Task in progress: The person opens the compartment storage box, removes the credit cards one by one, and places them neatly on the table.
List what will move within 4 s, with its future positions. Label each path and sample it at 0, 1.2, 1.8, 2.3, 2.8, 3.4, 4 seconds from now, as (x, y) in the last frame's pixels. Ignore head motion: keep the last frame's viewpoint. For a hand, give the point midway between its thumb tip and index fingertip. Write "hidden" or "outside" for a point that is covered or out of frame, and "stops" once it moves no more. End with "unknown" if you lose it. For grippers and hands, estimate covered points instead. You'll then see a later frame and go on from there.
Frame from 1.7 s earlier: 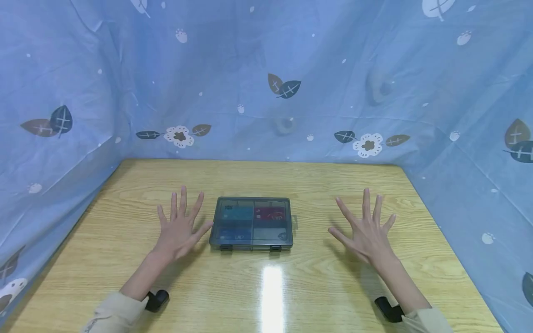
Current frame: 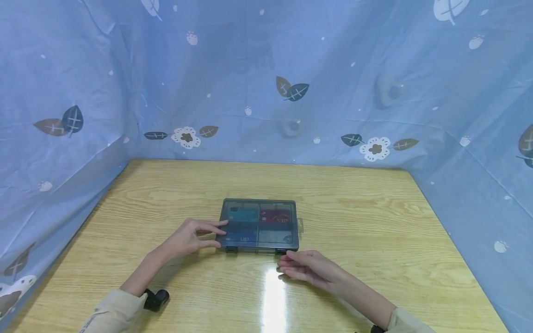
right hand: (285, 259) (277, 255) (275, 257) (252, 271) (235, 257) (227, 251) (228, 252)

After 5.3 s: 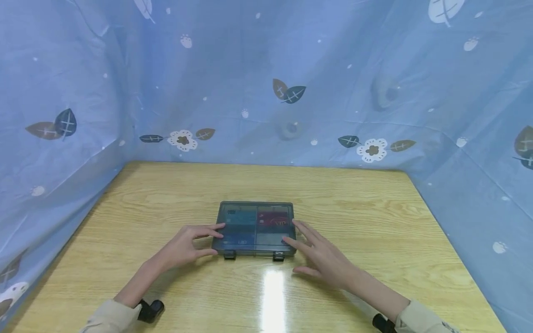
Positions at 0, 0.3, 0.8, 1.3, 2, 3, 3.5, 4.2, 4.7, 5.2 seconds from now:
translucent gray compartment storage box: (255, 228) (255, 228) (255, 228) (254, 227) (255, 218) stops
left hand: (222, 248) (222, 248) (221, 240) (216, 230) (219, 244) stops
right hand: (289, 255) (290, 248) (287, 250) (289, 240) (291, 177) (289, 191) (289, 195) (311, 209) (317, 240) (304, 254)

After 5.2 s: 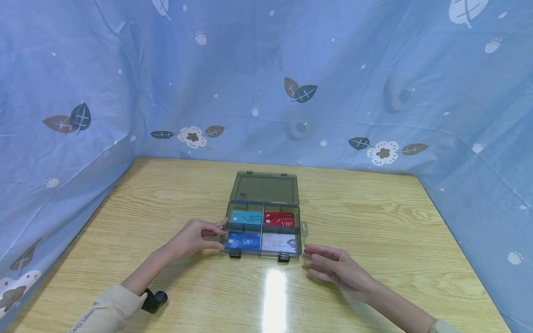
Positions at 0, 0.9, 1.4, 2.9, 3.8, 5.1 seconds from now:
white credit card: (279, 242) (278, 243) (277, 244) (279, 237) (303, 225) (341, 208)

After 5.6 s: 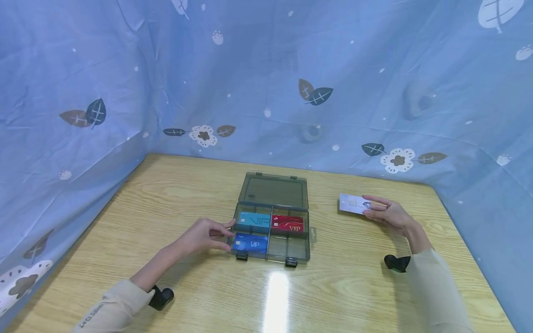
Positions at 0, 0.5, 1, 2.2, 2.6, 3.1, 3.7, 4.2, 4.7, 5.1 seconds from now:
right hand: (367, 205) (365, 204) (361, 204) (355, 204) (354, 204) (368, 195) (366, 203) (358, 215) (341, 229) (326, 237)

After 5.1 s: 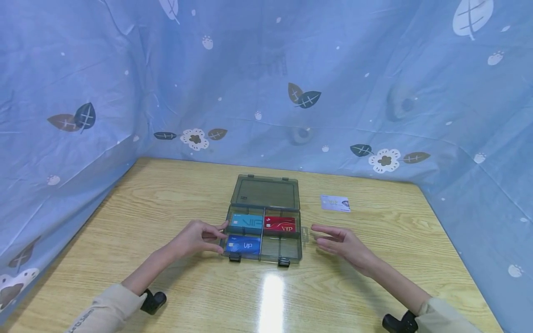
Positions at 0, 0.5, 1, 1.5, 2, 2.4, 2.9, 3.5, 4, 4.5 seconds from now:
red VIP credit card: (280, 224) (280, 224) (280, 224) (280, 224) (279, 224) (280, 223) (280, 220) (282, 221) (287, 220) (295, 220)
right hand: (317, 236) (304, 230) (295, 228) unknown

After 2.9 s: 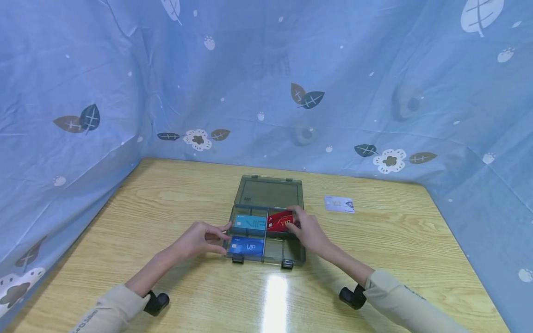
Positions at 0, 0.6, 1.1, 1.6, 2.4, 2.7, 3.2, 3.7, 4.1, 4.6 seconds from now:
red VIP credit card: (282, 221) (284, 222) (289, 220) (297, 221) (314, 223) (324, 225) (342, 232) (349, 235) (349, 233) (349, 227)
right hand: (288, 219) (291, 222) (300, 220) (309, 221) (326, 224) (335, 226) (354, 233) (363, 236) (365, 234) (362, 227)

